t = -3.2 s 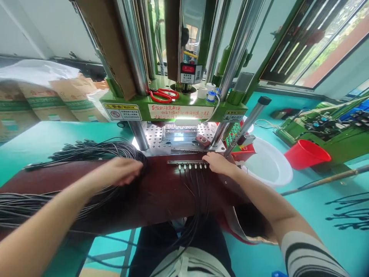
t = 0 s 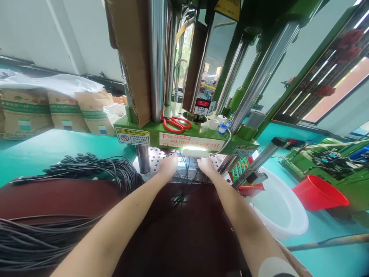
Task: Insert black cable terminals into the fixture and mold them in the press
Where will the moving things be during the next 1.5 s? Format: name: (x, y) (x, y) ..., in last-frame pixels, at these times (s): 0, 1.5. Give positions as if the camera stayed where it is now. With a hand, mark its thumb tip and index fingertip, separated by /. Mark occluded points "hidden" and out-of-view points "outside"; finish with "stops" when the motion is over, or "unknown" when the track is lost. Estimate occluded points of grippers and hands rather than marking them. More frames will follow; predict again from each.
left hand: (174, 160)/(175, 158) (185, 159)/(186, 158)
right hand: (199, 159)/(198, 161) (190, 157)/(189, 158)

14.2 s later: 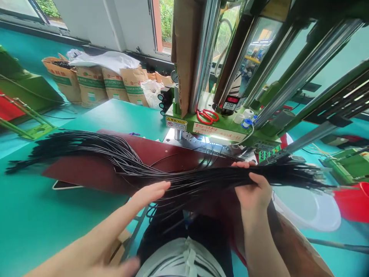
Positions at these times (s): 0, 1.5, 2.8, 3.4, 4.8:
large bundle of black cables: (170, 183) (160, 179) (155, 181) (188, 186) (215, 181)
left hand: (154, 239)/(168, 192) (152, 191)/(166, 173) (150, 165)/(149, 164) (190, 182)/(192, 167) (223, 176)/(215, 173)
right hand: (251, 175)/(254, 165) (202, 213)/(192, 225) (227, 197)/(225, 177) (249, 194)/(239, 186) (235, 200)/(239, 191)

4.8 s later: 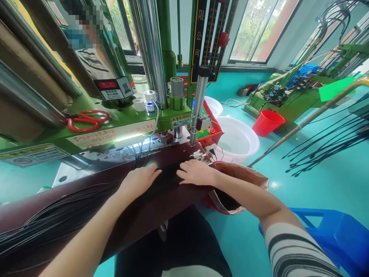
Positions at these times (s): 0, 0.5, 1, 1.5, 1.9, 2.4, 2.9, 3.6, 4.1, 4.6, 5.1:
large bundle of black cables: (107, 202) (100, 205) (107, 203) (78, 226) stops
small bunch of black cables: hidden hidden (172, 171) (173, 168) (172, 176) (165, 175) (165, 178) (170, 204) (166, 215) (139, 200) (138, 202)
slotted metal fixture bar: hidden hidden hidden hidden hidden hidden hidden (136, 154) (136, 154) (144, 150) (167, 153)
left hand: (160, 170)/(154, 172) (166, 164)/(165, 166) (163, 175)/(161, 173) (153, 173)/(156, 172) (153, 173)/(156, 172) (144, 170)/(148, 167) (147, 182)/(152, 180) (175, 207)/(182, 217) (171, 194)/(178, 202) (146, 191)/(151, 194) (147, 190)/(148, 196)
right hand: (179, 184)/(181, 173) (188, 183)/(186, 168) (190, 157)/(185, 152) (192, 156)/(184, 157) (195, 168)/(188, 171) (191, 166)/(183, 168) (191, 166)/(178, 166) (169, 175)/(154, 168) (150, 201)/(133, 196) (167, 149)/(162, 144) (186, 160)/(184, 161)

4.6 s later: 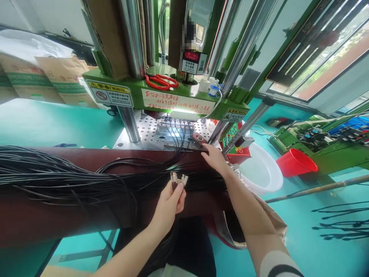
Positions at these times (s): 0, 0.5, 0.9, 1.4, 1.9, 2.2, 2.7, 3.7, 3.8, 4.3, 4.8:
small bunch of black cables: (176, 189) (175, 190) (203, 189) (204, 189) (202, 187) (200, 188) (183, 179) (198, 181) (197, 181) (196, 188) (195, 190)
slotted metal fixture bar: (184, 148) (204, 158) (215, 169) (213, 167) (212, 170) (208, 167) (209, 169) (206, 168) (204, 169) (205, 167) (201, 170)
left hand: (185, 183)/(185, 188) (186, 183)/(182, 188) (216, 188)/(209, 189) (216, 190)/(209, 191) (209, 185)/(205, 187) (208, 186)/(204, 191) (195, 174)/(195, 179) (210, 180)/(202, 184) (209, 180)/(201, 184) (201, 171)/(196, 178) (202, 174)/(197, 181)
right hand: (202, 154)/(198, 148) (217, 170)/(214, 171) (222, 181)/(214, 176) (219, 185)/(213, 177) (220, 185)/(214, 177) (217, 187)/(212, 177) (219, 186)/(212, 177) (215, 188)/(210, 179) (213, 189)/(209, 179) (217, 187)/(211, 179) (213, 190)/(208, 180)

